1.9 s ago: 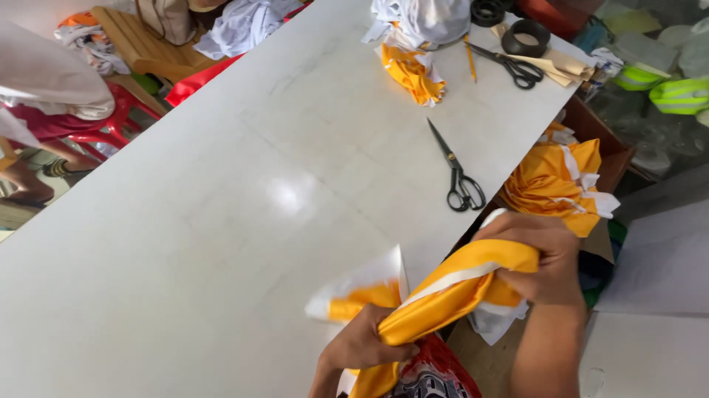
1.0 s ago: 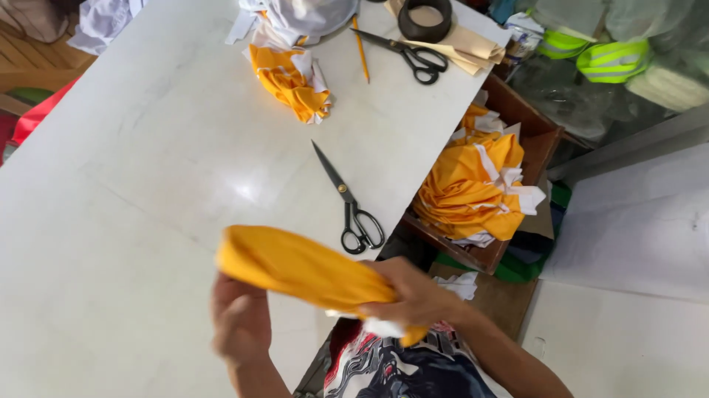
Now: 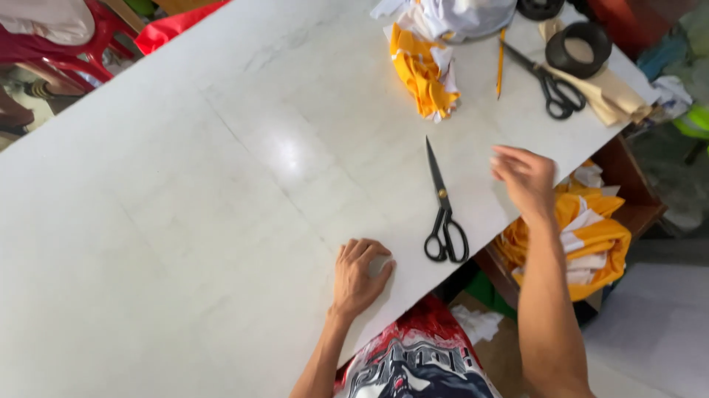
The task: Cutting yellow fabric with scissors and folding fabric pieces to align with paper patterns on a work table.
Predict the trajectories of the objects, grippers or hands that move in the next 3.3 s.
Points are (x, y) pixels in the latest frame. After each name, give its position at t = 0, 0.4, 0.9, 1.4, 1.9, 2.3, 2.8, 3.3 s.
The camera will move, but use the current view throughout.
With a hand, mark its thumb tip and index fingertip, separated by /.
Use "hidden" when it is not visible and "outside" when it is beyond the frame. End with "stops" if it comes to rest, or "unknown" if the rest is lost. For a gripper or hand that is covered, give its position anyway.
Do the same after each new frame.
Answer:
yellow fabric panel with white stripe: (423, 71) (420, 60) (379, 12) (348, 160) (317, 214) (430, 218) (579, 221) (594, 227)
black tailor scissors with brass pivot: (443, 202) (453, 185) (466, 158) stops
left hand: (394, 263)/(390, 253) (478, 230)/(468, 200) (423, 118)/(335, 100) (178, 231)/(168, 217) (331, 254)/(302, 211) (371, 225)/(372, 211) (326, 195)/(328, 194) (303, 193)/(307, 194)
right hand: (489, 158)/(496, 146) (436, 7)/(443, 20) outside (527, 83)/(526, 84) (379, 246)/(387, 194) (467, 220)/(463, 206) (576, 231)/(590, 226) (457, 69)/(459, 54)

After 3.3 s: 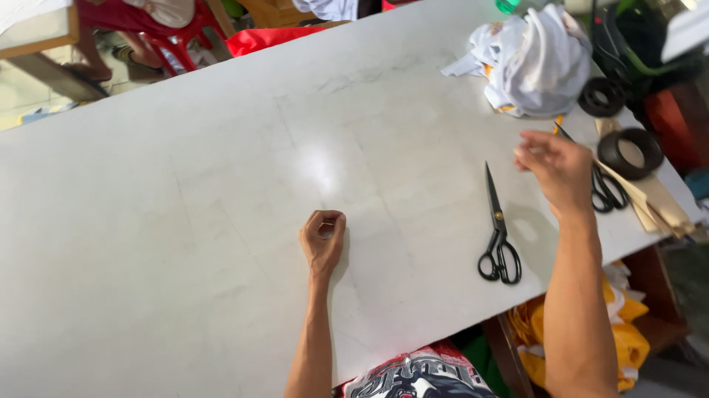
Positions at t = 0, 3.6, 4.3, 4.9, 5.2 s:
black smartphone: hidden hidden (379, 197) (466, 236) (478, 288)
left hand: (342, 219)/(345, 221) (337, 224)/(333, 220) (346, 209)/(357, 212) (431, 237)/(431, 212) (457, 311)/(465, 287)
right hand: (518, 149)/(523, 136) (369, 52)/(368, 68) (413, 191)/(388, 197) (537, 235)/(464, 195) (573, 323)/(498, 260)

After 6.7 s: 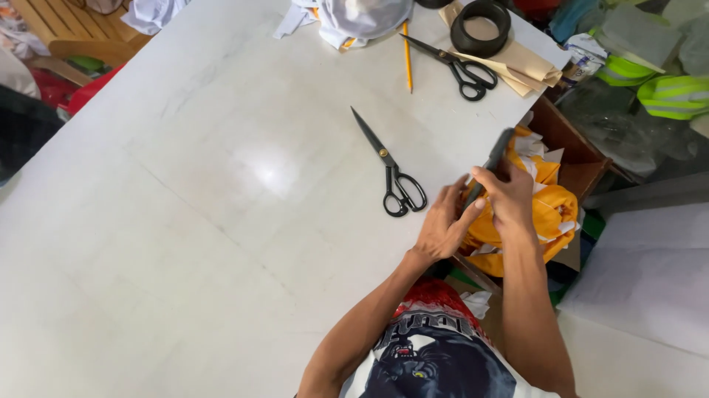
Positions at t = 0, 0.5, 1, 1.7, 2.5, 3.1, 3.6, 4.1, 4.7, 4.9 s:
black smartphone: (490, 168) (441, 122) (440, 112) (451, 112) stops
small brown paper pattern: (521, 66) (521, 66) (521, 66) (521, 66) (521, 66) (521, 66) (521, 66) (521, 66) (507, 60) (510, 74)
large brown paper pattern: (521, 66) (521, 66) (521, 66) (521, 66) (521, 66) (521, 66) (521, 66) (521, 66) (506, 61) (509, 75)
black tailor scissors with brass pivot: (389, 163) (387, 162) (391, 126) (391, 119) stops
left hand: (484, 202)/(468, 177) (427, 216)/(409, 190) (446, 172)/(407, 118) (355, 246)/(344, 228) (345, 237)/(343, 230) (390, 239)/(388, 233) (370, 228)/(374, 228) (366, 227)/(369, 228) (460, 88)/(456, 82) (516, 38)/outside
right hand: (467, 169)/(480, 163) (426, 139)/(459, 81) (435, 154)/(457, 103) (434, 285)/(441, 265) (461, 284)/(469, 260) (547, 74)/(546, 69) (455, 36)/outside (447, 36)/outside (504, 58)/(518, 41) (504, 64)/(508, 53)

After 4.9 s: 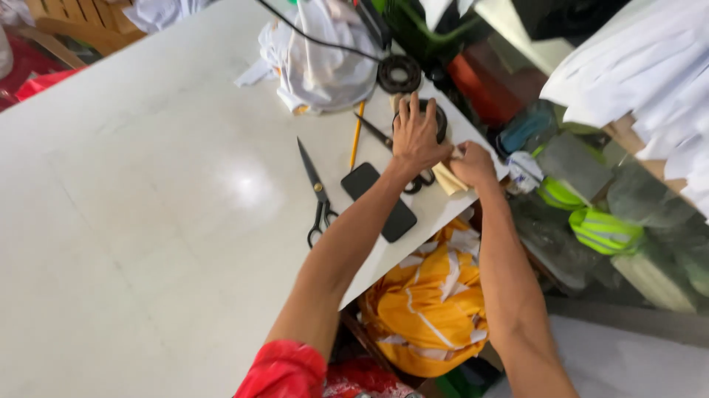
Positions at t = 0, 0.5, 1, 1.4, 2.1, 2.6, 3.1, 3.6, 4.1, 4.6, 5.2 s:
small brown paper pattern: (449, 175) (451, 168) (488, 187) (465, 208) (171, 322) (156, 323) (172, 318) (193, 292) (191, 313) (275, 301) (306, 290)
large brown paper pattern: (449, 175) (450, 168) (487, 187) (461, 200) (173, 309) (185, 300) (193, 279) (141, 268) (171, 251) (203, 255) (288, 100)
left hand: (452, 148)/(433, 102) (444, 142)/(436, 112) (442, 140)/(434, 108) (418, 205)/(424, 181) (197, 313)/(194, 318) (113, 335)/(87, 333) (166, 327)/(164, 330) (145, 314)/(143, 316) (131, 313)/(114, 318) (180, 299)/(123, 288) (266, 111)/(216, 104)
right hand: (446, 163)/(454, 152) (458, 163)/(456, 155) (515, 193)/(515, 186) (497, 242)/(500, 233) (198, 341)/(210, 314) (279, 268)/(279, 256) (188, 303)/(212, 294) (238, 276)/(237, 277) (194, 311)/(233, 269) (313, 274)/(320, 270) (340, 263)/(347, 264)

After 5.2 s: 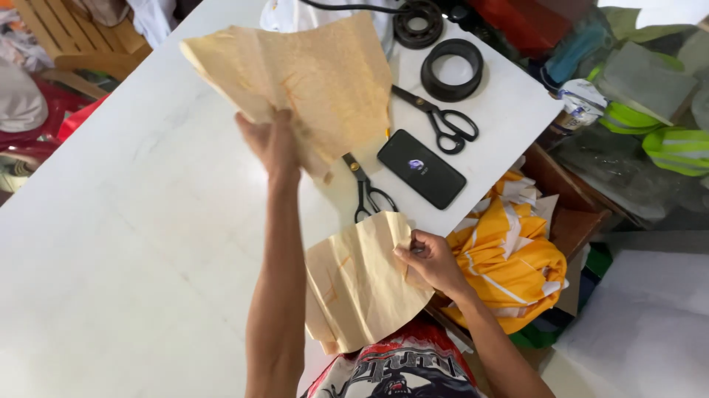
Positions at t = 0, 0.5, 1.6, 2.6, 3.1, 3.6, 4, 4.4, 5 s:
yellow fabric panel with white stripe: (515, 265) (515, 265) (574, 270) outside outside outside (86, 372) (151, 388) (182, 320)
small brown paper pattern: (363, 282) (353, 280) (307, 242) stops
large brown paper pattern: (305, 88) (373, 105) stops
left hand: (286, 107)/(235, 111) (270, 158)/(259, 150) (253, 323)/(246, 309) outside outside outside outside outside outside
right hand: (393, 251)/(401, 250) (380, 264)/(379, 250) (614, 328)/(601, 283) outside (41, 381)/outside unknown

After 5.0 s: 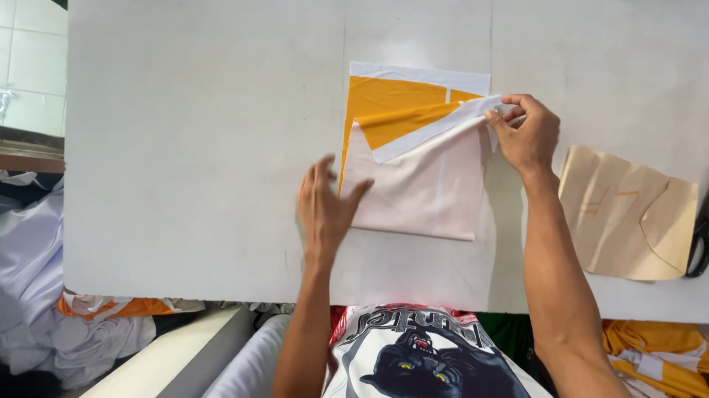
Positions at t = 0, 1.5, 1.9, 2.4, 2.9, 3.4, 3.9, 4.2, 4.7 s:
yellow fabric panel with white stripe: (415, 155) (370, 179) (414, 209) (421, 238) (425, 255) (449, 120) (418, 160) (416, 161) (420, 170)
left hand: (369, 185)/(332, 162) (228, 210)/(219, 205) (203, 205)/(185, 195) (203, 252)/(178, 243) (247, 249)/(231, 245) (289, 131)/(274, 134) (419, 277)/(415, 261) (341, 187)/(332, 159) (339, 229)/(327, 232)
right hand: (483, 115)/(499, 106) (488, 144)/(507, 133) (609, 212)/(633, 194) (671, 216)/(670, 202) (625, 245)/(638, 235) (627, 113)/(633, 112) (533, 155)/(535, 136) (487, 153)/(508, 142) (483, 115)/(495, 109)

